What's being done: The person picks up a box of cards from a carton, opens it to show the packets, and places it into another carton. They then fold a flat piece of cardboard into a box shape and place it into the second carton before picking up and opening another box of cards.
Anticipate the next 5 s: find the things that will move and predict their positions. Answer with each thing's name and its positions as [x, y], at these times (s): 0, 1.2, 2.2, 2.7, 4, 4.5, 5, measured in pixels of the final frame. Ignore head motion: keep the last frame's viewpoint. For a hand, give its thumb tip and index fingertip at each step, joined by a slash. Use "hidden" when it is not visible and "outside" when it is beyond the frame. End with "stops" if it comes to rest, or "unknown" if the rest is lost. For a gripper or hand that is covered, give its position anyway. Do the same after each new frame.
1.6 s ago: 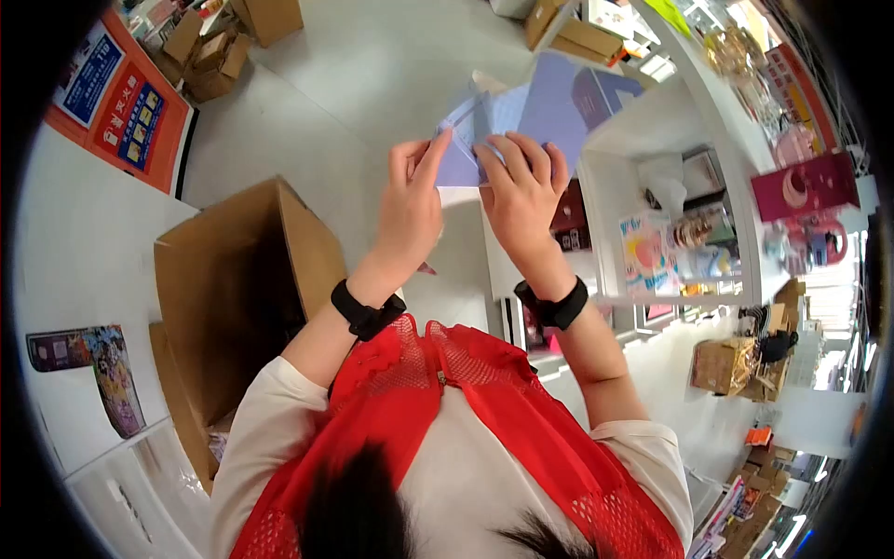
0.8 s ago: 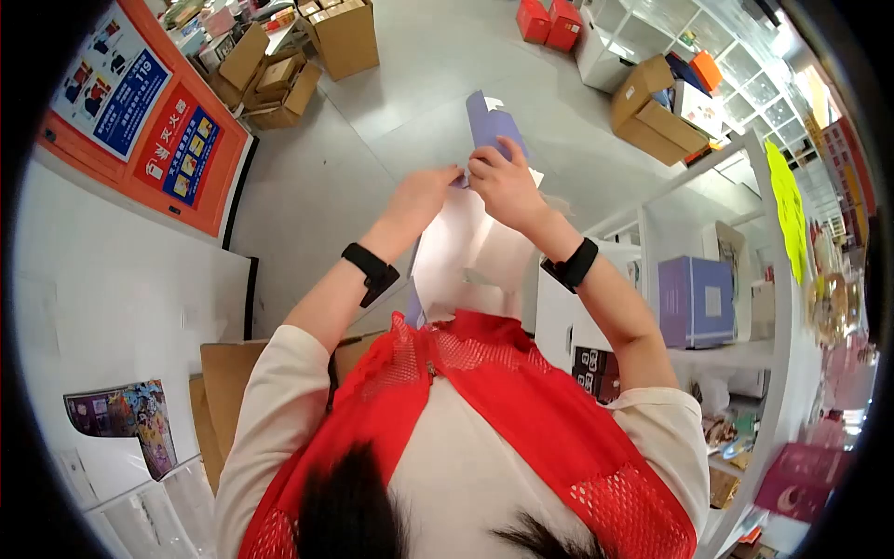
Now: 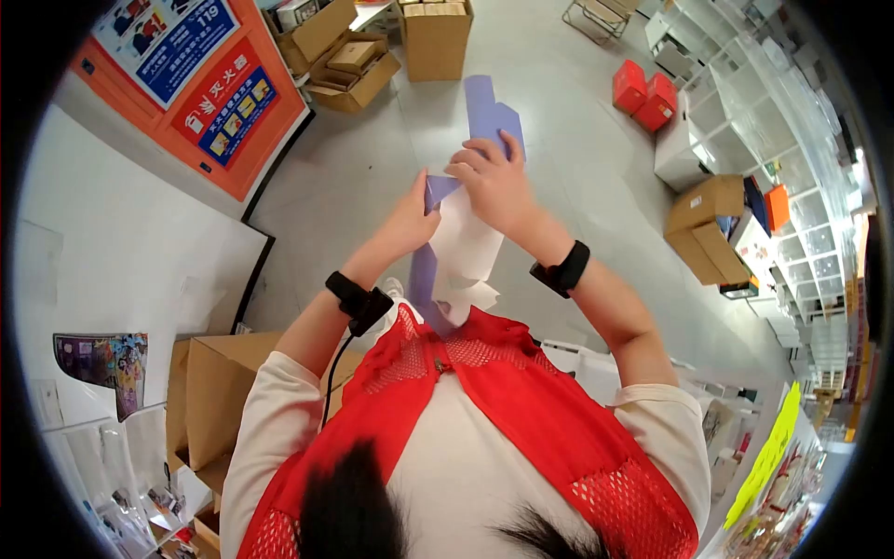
flattened lavender and white cardboard: [465, 224] [310, 115] [194, 87] [229, 83] [227, 72] [230, 48] [248, 68]
left hand: [434, 210]/[428, 173] [264, 132]/[269, 124] [215, 120]/[212, 120] [182, 164]/[192, 164] [185, 95]/[186, 100] [226, 67]/[217, 56] [237, 66]/[238, 69]
right hand: [466, 183]/[455, 176] [286, 72]/[304, 69] [253, 55]/[248, 68] [256, 42]/[253, 45] [265, 8]/[265, 8] [245, 22]/[244, 23] [246, 29]/[242, 30]

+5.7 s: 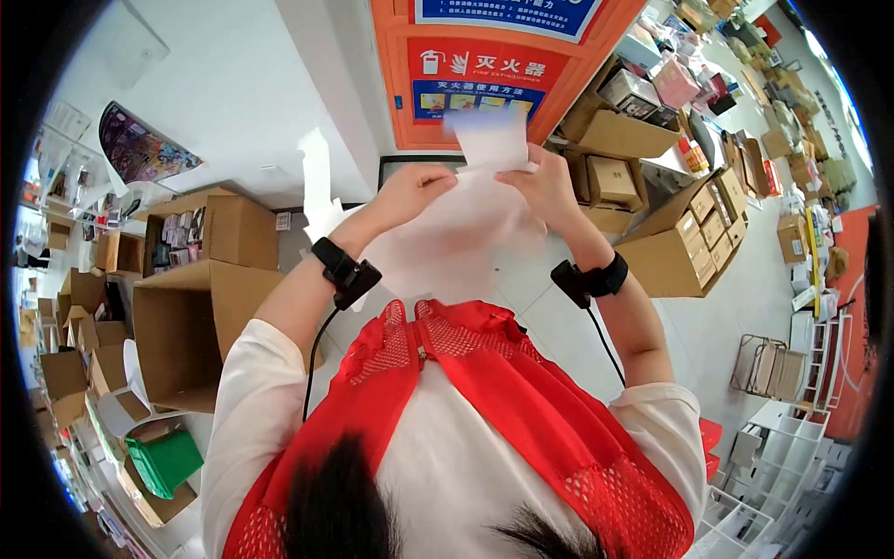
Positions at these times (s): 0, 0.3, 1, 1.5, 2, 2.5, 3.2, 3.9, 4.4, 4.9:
flattened lavender and white cardboard: [440, 231] [437, 234] [382, 230] [343, 227] [375, 245] [369, 251] [297, 165] [404, 223] [411, 245] [279, 229]
torn lavender and white cardboard scraps: hidden hidden hidden hidden hidden [484, 159] [543, 241] [494, 116] [512, 109] [523, 166]
left hand: [451, 185]/[449, 186] [446, 177]/[452, 174] [432, 187]/[430, 186] [437, 206]/[438, 204] [425, 200]/[424, 198] [384, 178]/[380, 179] [218, 187]/[225, 175] [362, 188]/[358, 152] [394, 188]/[397, 180] [228, 265]/[224, 261]
right hand: [501, 176]/[507, 159] [497, 178]/[508, 171] [496, 158]/[498, 125] [459, 221]/[461, 198] [446, 208]/[450, 200] [451, 201]/[451, 201] [511, 174]/[505, 174] [420, 160]/[428, 145] [435, 180]/[443, 165] [537, 140]/[543, 139]

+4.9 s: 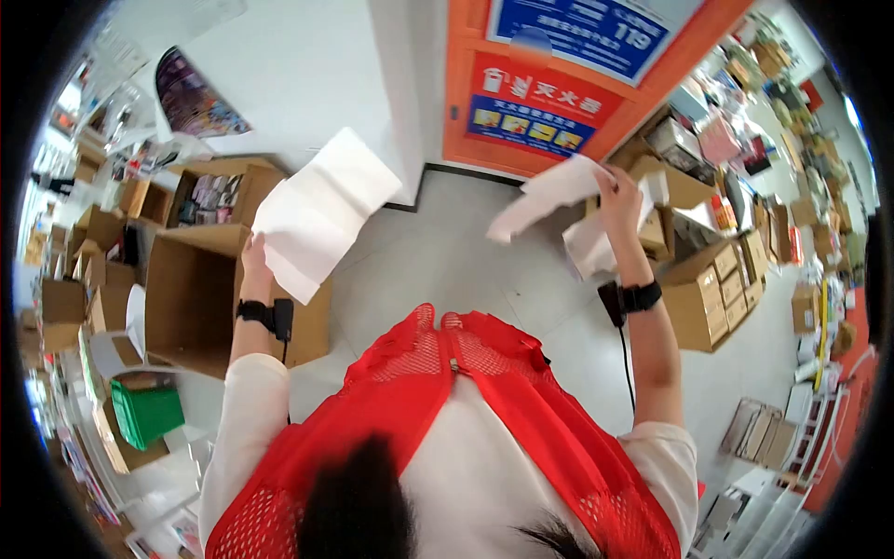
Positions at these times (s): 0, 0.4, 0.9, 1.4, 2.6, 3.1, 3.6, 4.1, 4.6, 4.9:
flattened lavender and white cardboard: [321, 210] [263, 314] [182, 351] [210, 353] [217, 319] [211, 319] [200, 383] [263, 462] hidden hidden
torn lavender and white cardboard scraps: [573, 196] [446, 219] [226, 231] [167, 229] [147, 92] [147, 101] stops
large open brown carton: [210, 300] [210, 300] [210, 300] [210, 300] [210, 300] [210, 300] [198, 290] [191, 315] [168, 331] [168, 331]
left hand: [264, 233]/[259, 229] [238, 349]/[235, 341] [197, 400]/[197, 396] [213, 391]/[215, 390] [212, 325]/[222, 340] [201, 337]/[212, 345] [207, 409]/[215, 412] [281, 489]/[291, 490] [378, 438]/[388, 438] [358, 432]/[368, 433]
right hand: [593, 173]/[598, 173] [444, 192]/[459, 194] [220, 192]/[228, 191] [162, 215]/[164, 215] [140, 115]/[141, 119] [161, 209]/[165, 213] [218, 234]/[205, 237] [213, 242]/[197, 244] [283, 320]/[282, 316] [310, 329]/[309, 324]

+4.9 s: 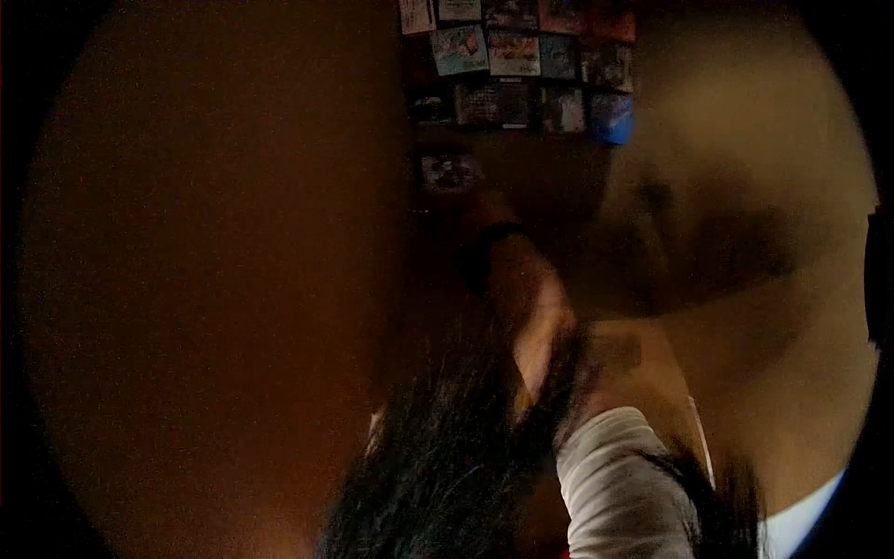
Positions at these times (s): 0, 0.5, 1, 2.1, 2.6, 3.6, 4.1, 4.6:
purple box of card packets: [448, 173] [453, 161] [453, 172] hidden outside outside outside hidden
left hand: [371, 525]/[373, 521] [351, 536]/[353, 531] [332, 521]/[333, 514] unknown

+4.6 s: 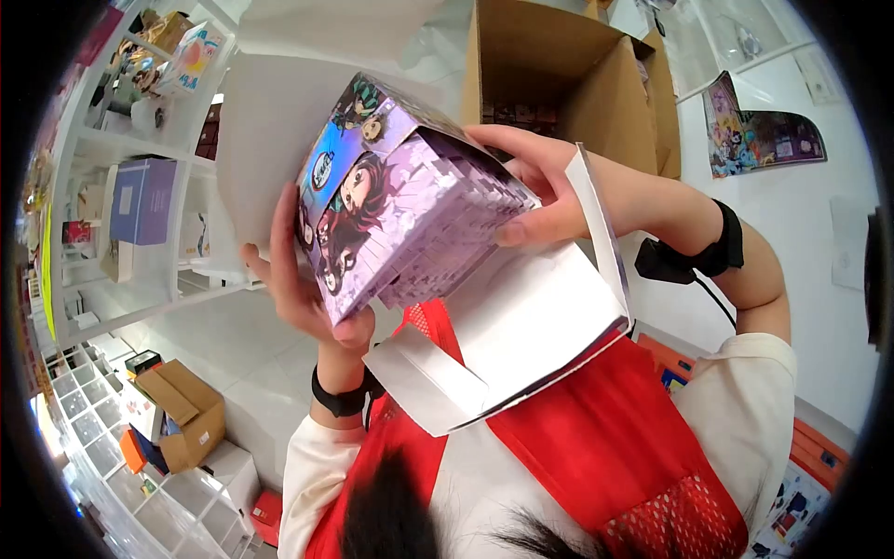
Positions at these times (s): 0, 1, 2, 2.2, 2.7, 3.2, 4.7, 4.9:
flattened lavender and white cardboard: [300, 84] [356, 75] [366, 60] [372, 58] [382, 47] [365, 45] [372, 20] [375, 20]
purple box of card packets: [426, 224] [464, 213] [465, 187] [471, 183] [474, 180] [466, 171] [441, 166] [439, 169]
left hand: [343, 334]/[285, 197] [439, 237]/[355, 165] [448, 249]/[357, 142] [459, 249]/[371, 133] [459, 245]/[374, 125] [445, 229]/[364, 115] [399, 212]/[324, 125] [401, 207]/[322, 128]
right hand: [502, 240]/[460, 163] [515, 230]/[486, 166] [510, 198]/[487, 139] [505, 197]/[491, 142] [516, 191]/[499, 137] [511, 190]/[496, 137] [494, 164]/[474, 128] [492, 167]/[474, 131]

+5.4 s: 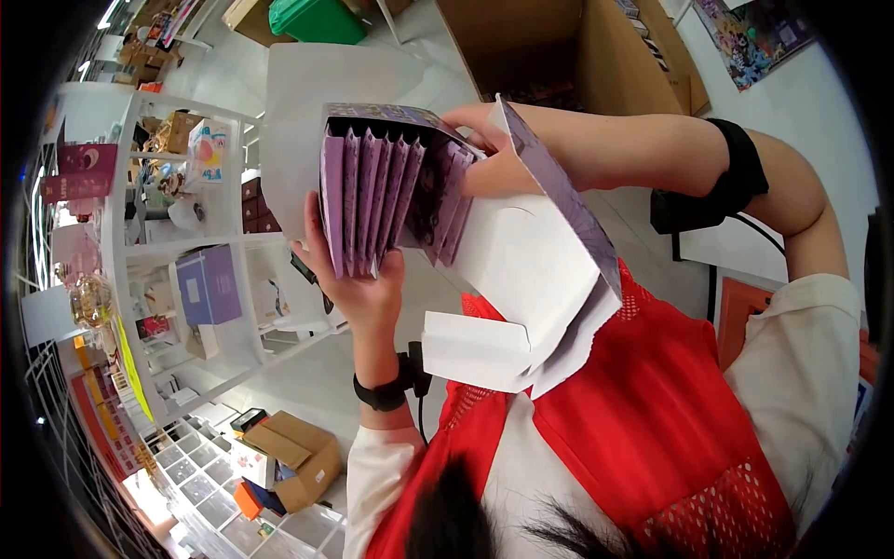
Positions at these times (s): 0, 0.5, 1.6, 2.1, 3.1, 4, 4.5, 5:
flattened lavender and white cardboard: [310, 101] [312, 103] [306, 108] [303, 106] [425, 154] [356, 204] [293, 201] [302, 185]
purple box of card packets: [419, 207] [418, 209] [416, 210] [418, 205] [452, 253] [320, 281] [321, 314] [329, 276]
left hand: [393, 246]/[313, 205] [394, 248]/[311, 205] [401, 251]/[314, 203] [417, 262]/[318, 203] [335, 311]/[373, 240] [310, 378]/[316, 303] [323, 370]/[328, 292] [315, 333]/[327, 262]
right hand: [452, 188]/[421, 157] [454, 194]/[424, 163] [437, 203]/[434, 161] [418, 200]/[433, 166] [506, 246]/[461, 247] [309, 165]/[300, 176] [341, 338]/[259, 254] [355, 282]/[286, 213]

